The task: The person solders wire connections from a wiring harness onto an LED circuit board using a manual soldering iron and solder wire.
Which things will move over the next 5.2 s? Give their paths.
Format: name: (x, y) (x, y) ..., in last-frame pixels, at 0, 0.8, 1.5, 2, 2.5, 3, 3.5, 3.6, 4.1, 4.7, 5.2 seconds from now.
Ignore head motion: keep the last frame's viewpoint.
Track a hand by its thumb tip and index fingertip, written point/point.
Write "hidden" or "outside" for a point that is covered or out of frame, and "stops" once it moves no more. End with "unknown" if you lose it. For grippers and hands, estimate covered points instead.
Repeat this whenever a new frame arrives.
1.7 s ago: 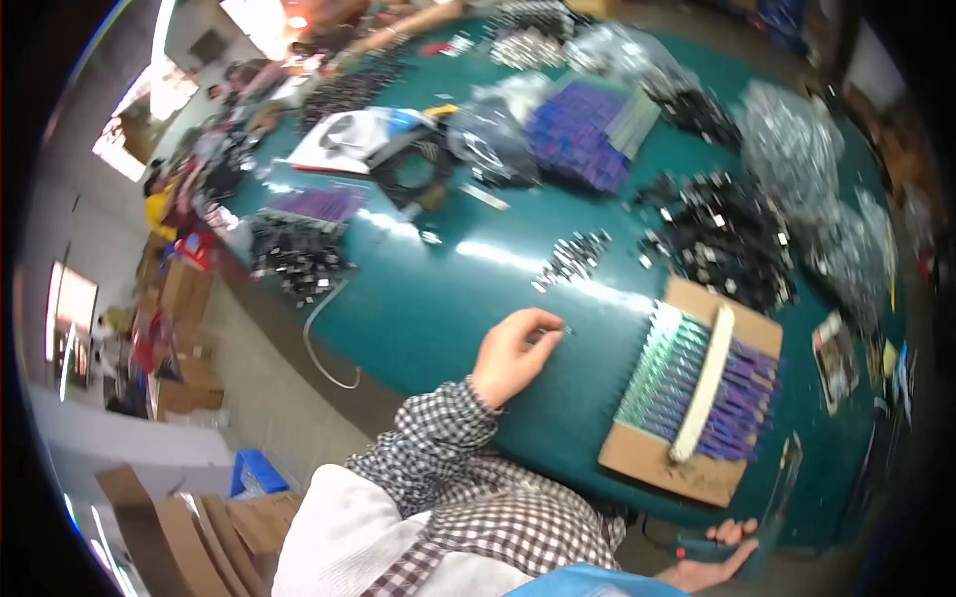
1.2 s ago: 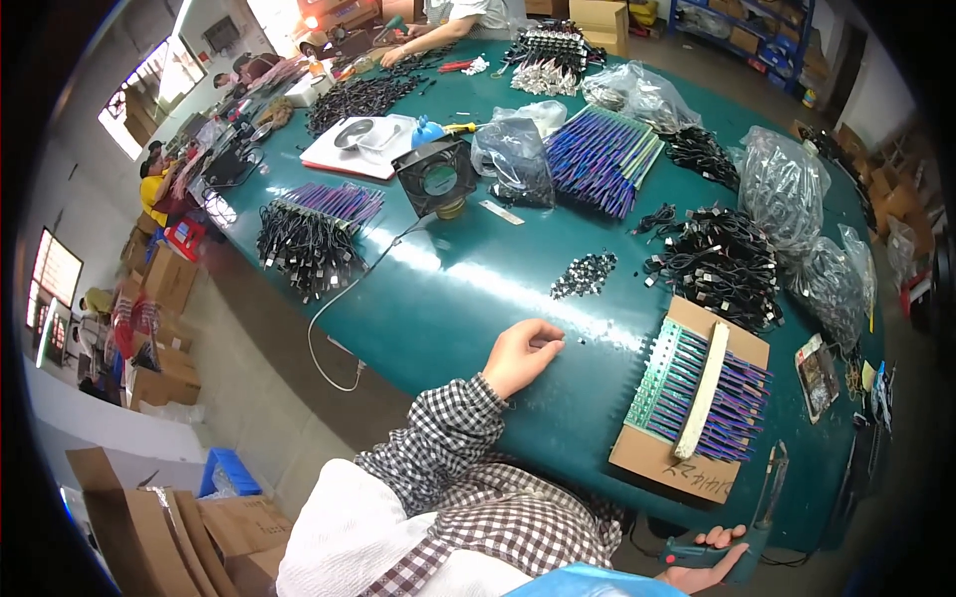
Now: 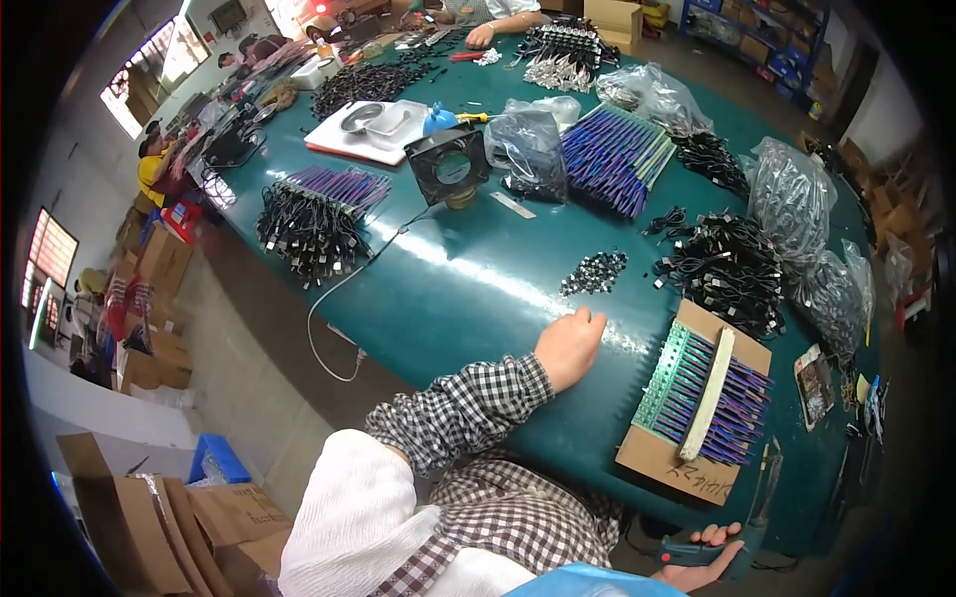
green soldering gun: (751, 534) (745, 552) (748, 536) (748, 522) (700, 459) (699, 455) (685, 462) (700, 474) (701, 508) (682, 529) (664, 537)
small black electronic component: hidden hidden hidden hidden (646, 458) (641, 457) (634, 459) (625, 435) (626, 421) stops
left hand: (589, 340)/(591, 332) (589, 345)/(598, 339) (573, 337)/(580, 330) (588, 353)/(590, 349) (633, 456)/(645, 446) (628, 454)/(637, 446) (623, 453)/(629, 448) (617, 428)/(618, 425) (625, 417)/(618, 418) stops
right hand: (742, 544)/(734, 533) (736, 552)/(729, 540) (734, 548)/(725, 534) (733, 539)/(722, 522) (648, 472)/(671, 454) (642, 467)/(665, 456) (633, 471)/(650, 460) (644, 481)/(668, 468) (670, 520)/(673, 507) (656, 537)/(657, 522) (636, 543)/(635, 533)

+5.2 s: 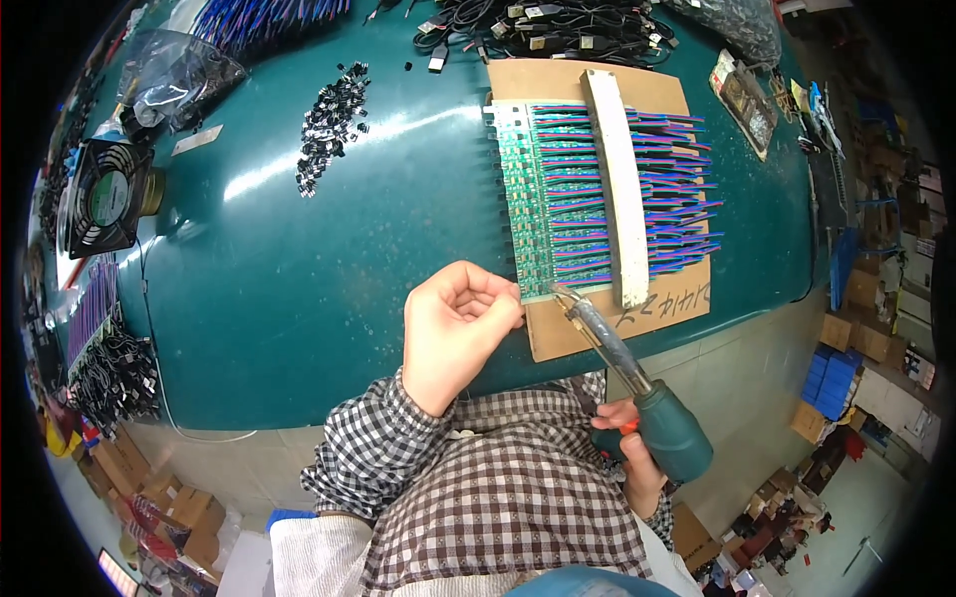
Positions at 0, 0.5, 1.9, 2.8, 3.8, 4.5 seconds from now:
green soldering gun: (656, 403) (647, 401) (637, 403) (645, 408) (672, 387) (692, 360)
right hand: (626, 436)/(618, 407) (612, 435)/(613, 413) (591, 440)/(605, 410) (597, 442)/(612, 411) (646, 426)/(628, 416) (670, 402)/(657, 375)

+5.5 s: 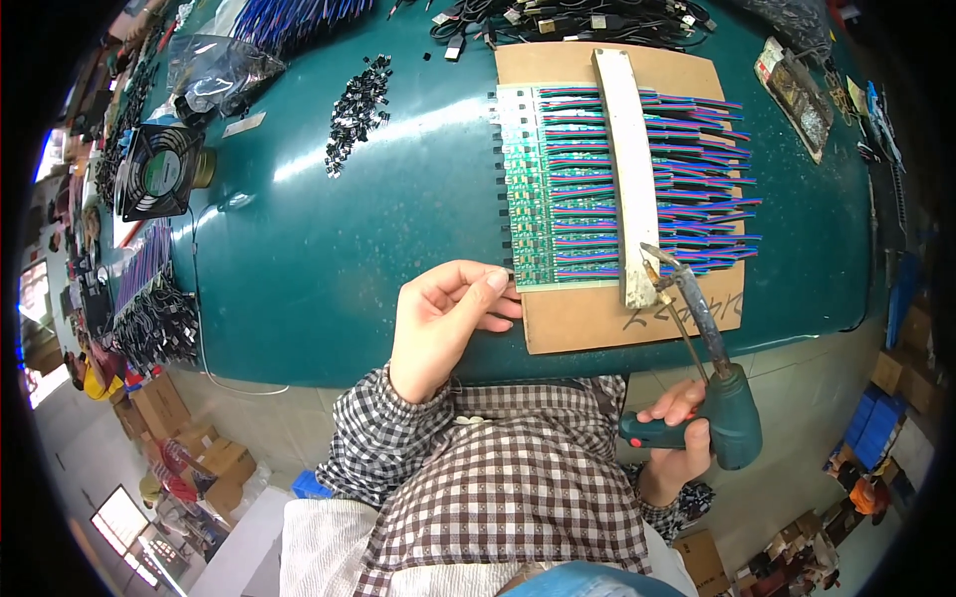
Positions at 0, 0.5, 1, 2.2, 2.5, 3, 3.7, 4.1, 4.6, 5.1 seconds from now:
green soldering gun: (727, 387) (727, 384) (732, 369) (817, 275) (813, 256) (818, 266) (905, 261) hidden (782, 17) (737, 36)
coiled black USB cable: hidden hidden hidden hidden hidden hidden hidden hidden (522, 131) (567, 134)
left hand: (496, 277)/(508, 279) (502, 274)/(513, 280) (506, 279)/(517, 284) (578, 76)/(539, 37) outside outside unknown
right hand: (699, 427)/(686, 399) (697, 423)/(688, 390) (705, 410)/(693, 378) (815, 291)/(795, 274) (814, 280)/(791, 266) (816, 281)/(798, 269) (895, 284)/(879, 263) unknown

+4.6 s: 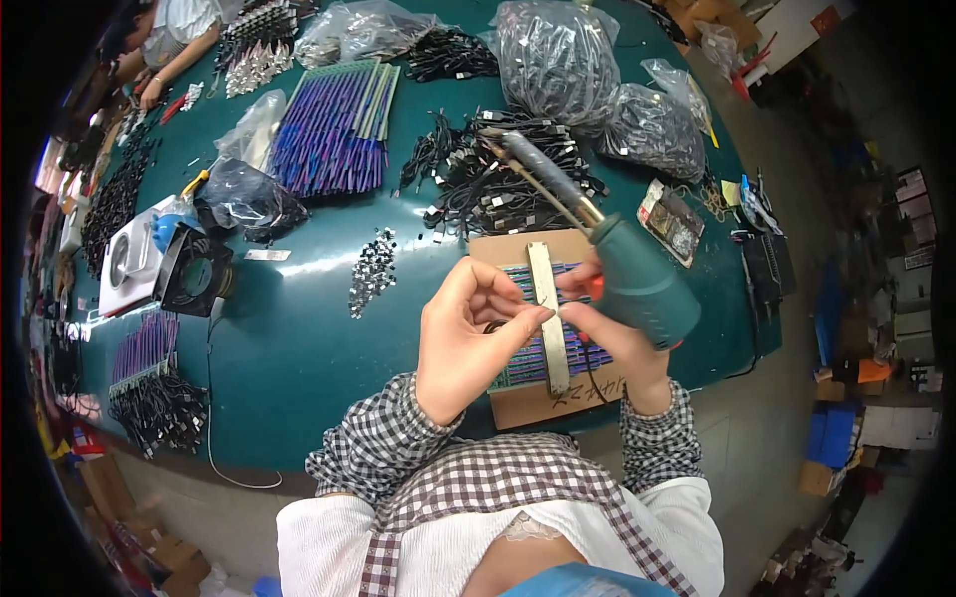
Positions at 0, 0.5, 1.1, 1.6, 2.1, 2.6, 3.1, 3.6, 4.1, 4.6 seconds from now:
green soldering gun: (618, 245) (599, 249) (612, 260) (593, 262) (591, 313) (609, 319) (609, 332) (612, 322) (590, 336) (607, 330)
coiled black USB cable: (496, 324) (511, 314) (495, 332) (493, 333) (426, 338) (447, 280) (448, 279) (459, 312) (477, 342) (449, 317)
left hand: (534, 311)/(507, 295) (544, 308)/(534, 298) (528, 322)/(529, 320) (518, 327)/(520, 325) (467, 330)/(462, 325) (473, 288)/(469, 286) (476, 289)/(470, 285) (498, 331)/(491, 319) (518, 350)/(515, 348) (490, 329)/(488, 322)
right hand: (569, 309)/(583, 258) (561, 291)/(576, 267) (558, 306)/(574, 273) (549, 311)/(560, 279) (539, 362)/(549, 337) (592, 347)/(586, 335) (592, 359)/(584, 345) (559, 364)/(569, 332) (530, 368)/(538, 341) (545, 356)/(558, 345)

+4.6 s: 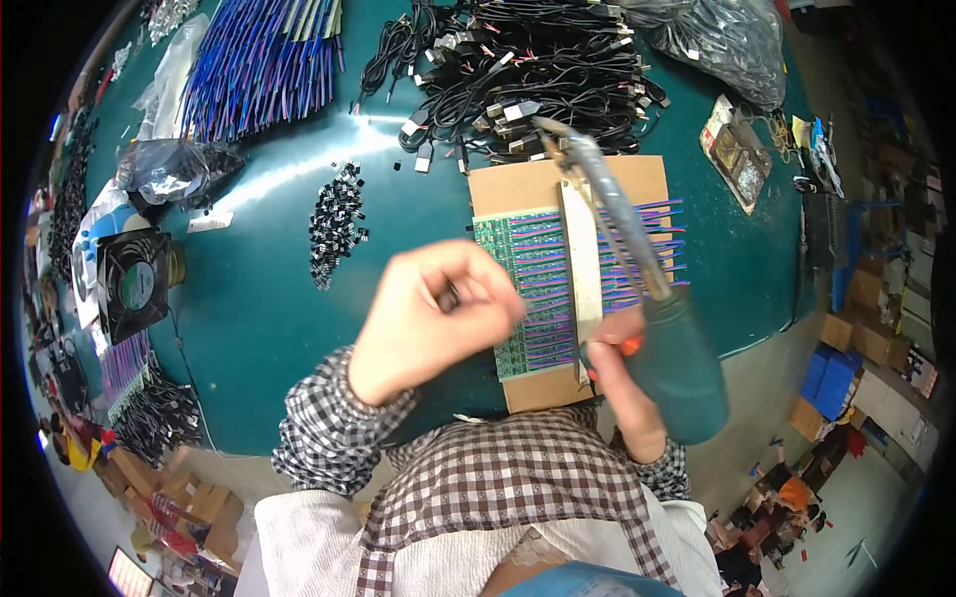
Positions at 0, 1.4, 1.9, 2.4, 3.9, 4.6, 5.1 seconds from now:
green soldering gun: (669, 322) (632, 319) (628, 315) (626, 318) (638, 323) (678, 288) (685, 302)
coiled black USB cable: (448, 298) hidden (445, 214) hidden hidden hidden hidden
right hand: (582, 346)/(601, 332) (608, 373)/(607, 332) (604, 370)/(606, 330) (601, 371)/(606, 332) (601, 378)/(613, 342) (666, 326)/(653, 313) (671, 334)/(655, 314)

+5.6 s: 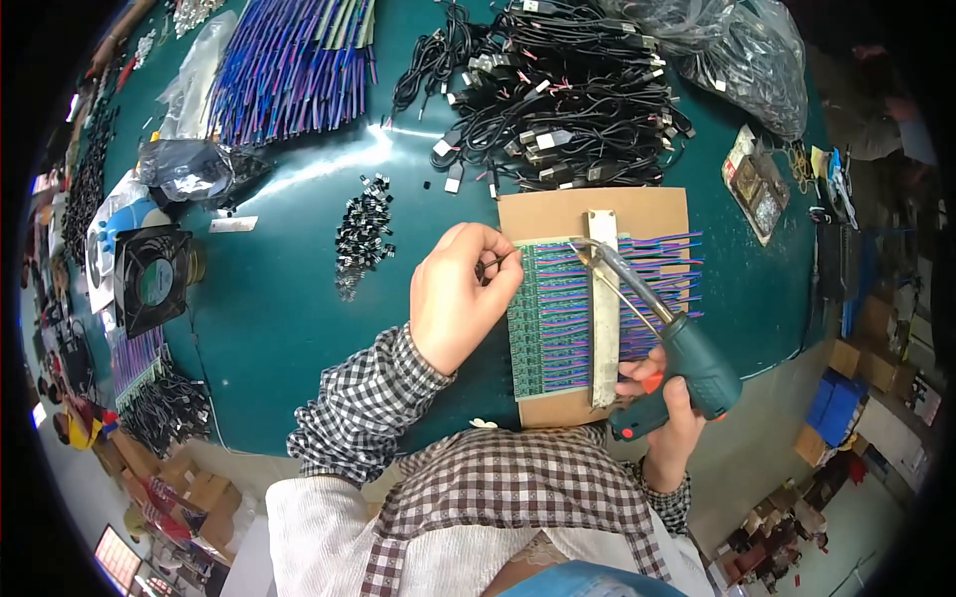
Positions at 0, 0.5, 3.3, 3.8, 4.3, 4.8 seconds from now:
green soldering gun: (683, 339) (653, 354) (635, 356) (655, 358) (703, 340) (739, 344)
coiled black USB cable: (484, 270) (476, 266) hidden (474, 261) (469, 256) hidden
right hand: (670, 378)/(658, 344) (633, 400)/(632, 361) (604, 408)/(618, 368) (628, 403)/(631, 364) (699, 378)/(674, 349) (745, 370)/(712, 343)

